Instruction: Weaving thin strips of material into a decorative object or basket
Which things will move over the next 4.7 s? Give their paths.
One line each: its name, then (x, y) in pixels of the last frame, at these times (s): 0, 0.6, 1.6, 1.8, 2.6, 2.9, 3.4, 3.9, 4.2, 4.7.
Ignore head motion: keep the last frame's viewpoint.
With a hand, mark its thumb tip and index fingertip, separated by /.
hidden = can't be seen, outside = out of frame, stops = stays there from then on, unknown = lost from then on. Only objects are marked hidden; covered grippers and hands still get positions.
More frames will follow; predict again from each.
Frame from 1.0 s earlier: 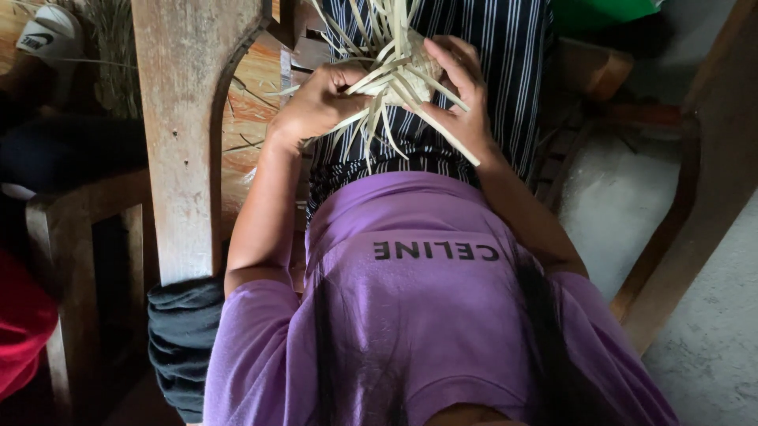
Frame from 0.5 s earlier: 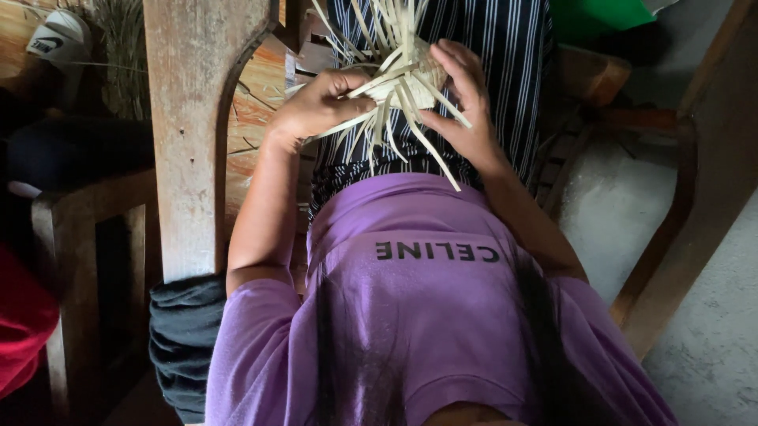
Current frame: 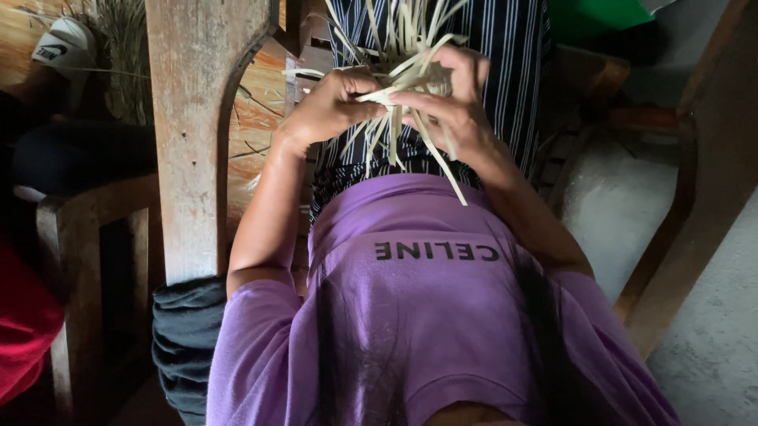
partly woven straw basket: (410, 80) (422, 88) (414, 71) (415, 70) (420, 50) (417, 39) (413, 36) (415, 31) (418, 34) (414, 38)
left hand: (387, 117)/(397, 101) (386, 120)/(392, 95) (406, 89)/(394, 82) (402, 86)/(390, 81) (407, 67)/(402, 76) (404, 64)/(408, 60) (408, 71)/(410, 62) (407, 67)/(408, 66) (424, 77)/(420, 68) (415, 76)/(419, 70)
right hand: (390, 110)/(398, 92) (392, 117)/(421, 90) (403, 119)/(405, 118) (411, 118)/(408, 108) (420, 94)/(449, 29) (421, 82)/(435, 55) (425, 63)/(418, 58) (425, 76)/(417, 73) (433, 62)/(418, 58) (428, 59)/(425, 50)

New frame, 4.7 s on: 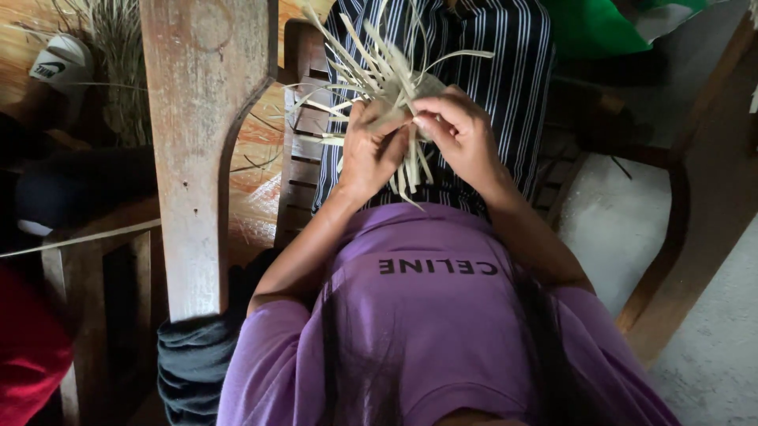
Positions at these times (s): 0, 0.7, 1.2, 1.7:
left hand: (409, 131)/(412, 127) (406, 128)/(388, 124) (399, 131)/(392, 138) (320, 84)/(285, 57)

